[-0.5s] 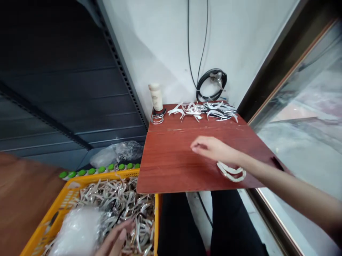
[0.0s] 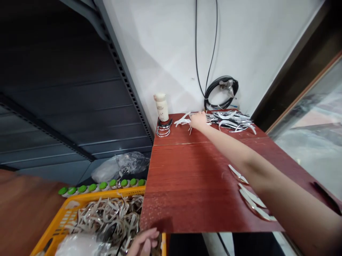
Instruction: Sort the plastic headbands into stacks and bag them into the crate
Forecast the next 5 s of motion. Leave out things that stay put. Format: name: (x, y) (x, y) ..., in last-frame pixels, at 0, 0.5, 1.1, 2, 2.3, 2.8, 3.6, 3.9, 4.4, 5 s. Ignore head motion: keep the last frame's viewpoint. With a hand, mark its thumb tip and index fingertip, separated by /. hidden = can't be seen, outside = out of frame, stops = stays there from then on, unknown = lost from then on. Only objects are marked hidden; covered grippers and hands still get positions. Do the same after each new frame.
white plastic headband: hidden (185, 122) (206, 201) (210, 211) (213, 210) (215, 210) hidden hidden hidden hidden
white plastic headband: hidden hidden hidden (191, 123) (187, 116) (196, 164) (215, 205) hidden hidden hidden
white plastic headband: hidden hidden hidden hidden hidden hidden hidden (194, 122) (190, 144) (212, 196)
right hand: (190, 121)/(192, 120) (194, 119)/(192, 117) (217, 181)/(211, 181) (186, 122)/(186, 122) (187, 115)/(186, 116) (185, 156)/(189, 156) (199, 148)/(197, 148) (190, 130)/(191, 129) (196, 143)/(194, 144) (190, 130)/(187, 127)

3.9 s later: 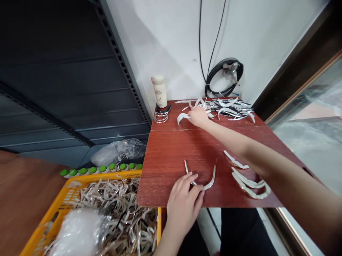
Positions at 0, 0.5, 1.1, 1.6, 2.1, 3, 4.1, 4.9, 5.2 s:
white plastic headband: (192, 108) (186, 130) (204, 178) (204, 178) (204, 178) hidden hidden hidden hidden
white plastic headband: (183, 116) (183, 116) (183, 116) (180, 116) (197, 164) hidden hidden hidden hidden
white plastic headband: hidden hidden hidden hidden hidden (196, 112) (204, 174) hidden hidden
white plastic headband: hidden hidden hidden hidden hidden hidden hidden (207, 105) (201, 126)
left hand: (200, 192)/(203, 189) (201, 191)/(198, 173) (205, 192)/(204, 173) (207, 194)/(201, 176) (205, 192)/(198, 172) (205, 193)/(207, 186) (205, 191)/(202, 174) (204, 192)/(204, 176) (204, 192)/(202, 173)
right hand: (188, 117)/(189, 117) (192, 129)/(191, 131) (187, 117)/(185, 113) (187, 118)/(185, 120) (198, 157)/(198, 157) (196, 116)/(196, 117) (201, 128)/(198, 127) (205, 104)/(208, 106) (194, 122)/(199, 125)

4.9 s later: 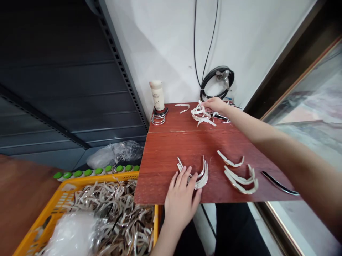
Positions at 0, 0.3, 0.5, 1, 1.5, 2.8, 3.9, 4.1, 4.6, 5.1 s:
white plastic headband: (202, 108) (196, 127) (187, 155) (196, 174) hidden hidden hidden hidden hidden hidden
white plastic headband: hidden hidden hidden hidden (198, 114) (192, 165) hidden hidden hidden hidden
white plastic headband: hidden hidden hidden hidden hidden hidden (194, 112) (194, 112) (198, 109) (197, 128)
left hand: (199, 189)/(199, 174) (199, 189)/(197, 171) (199, 188)/(191, 168) (200, 187)/(196, 170) (199, 187)/(200, 173) (199, 188)/(196, 172) (200, 189)/(198, 173) (200, 189)/(198, 173) (200, 189)/(198, 173) (199, 189)/(195, 174)
right hand: (200, 107)/(203, 109) (189, 123)/(194, 127) (189, 154)/(190, 155) (197, 164)/(198, 166) (196, 114)/(198, 116) (193, 164)/(191, 161) (195, 117)/(195, 117) (195, 117)/(197, 117) (201, 107)/(201, 107) unknown

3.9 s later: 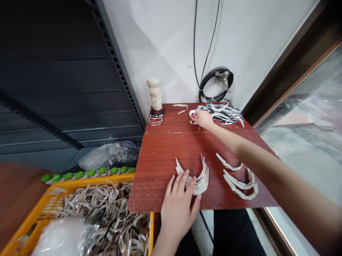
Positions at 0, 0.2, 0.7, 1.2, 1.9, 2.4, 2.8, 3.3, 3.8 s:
white plastic headband: (192, 114) (192, 113) (196, 110) (196, 130) (194, 175) (193, 172) (194, 173) (195, 179) hidden
right hand: (194, 119)/(193, 118) (193, 118)/(195, 119) (200, 109)/(199, 108) unknown

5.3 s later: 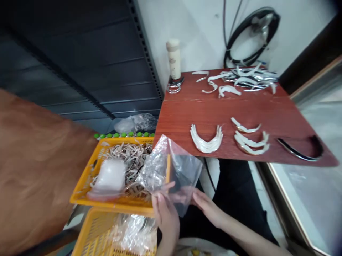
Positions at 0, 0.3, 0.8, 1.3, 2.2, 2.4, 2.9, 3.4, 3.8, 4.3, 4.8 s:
clear zip bag: (171, 174) (189, 180) (204, 184) (209, 178) (208, 172) (205, 178) (207, 172) (205, 175) (203, 171) (208, 173) (206, 174)
left hand: (157, 194)/(166, 191) (172, 188)/(157, 185) (199, 196)/(201, 193) (205, 196)/(212, 193) (205, 185)/(208, 191) (202, 180)/(204, 188) (200, 182)/(202, 184) (197, 178)/(201, 180) (200, 181)/(205, 172) (206, 179)/(211, 177) (206, 179)/(210, 177)
right hand: (193, 192)/(186, 192) (213, 198)/(210, 204) (201, 207)/(197, 201) (209, 191)/(210, 198) (210, 177)/(211, 186) (209, 175)/(210, 184) (205, 176)/(209, 179) (208, 176)/(208, 173) (205, 177)/(204, 172) (213, 151)/(211, 148) (211, 150)/(210, 150)

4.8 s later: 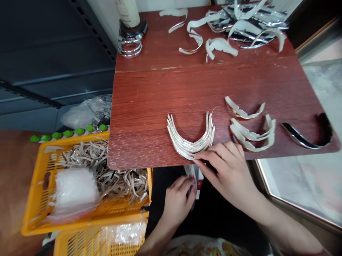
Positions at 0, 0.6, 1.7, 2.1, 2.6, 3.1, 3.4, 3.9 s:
stack of white headbands: (191, 151) (191, 152) (195, 152) (164, 222) (177, 211) (173, 191) (174, 189) (163, 207)
clear zip bag: (193, 178) (193, 178) (112, 212) (151, 184) (147, 189) (154, 185) (153, 186) (164, 207)
left hand: (193, 186)/(198, 182) (193, 187)/(197, 182) (92, 255)/(102, 239) (167, 193)/(165, 182) (152, 198)/(153, 181) (169, 196)/(170, 182) (166, 200)/(170, 183) (165, 225)/(174, 202)
right hand: (199, 160)/(197, 158) (199, 162)/(198, 153) (197, 162)/(194, 155) (167, 228)/(167, 220) (180, 214)/(175, 206) (176, 192)/(175, 183) (174, 180)/(180, 183) (179, 210)/(171, 199)

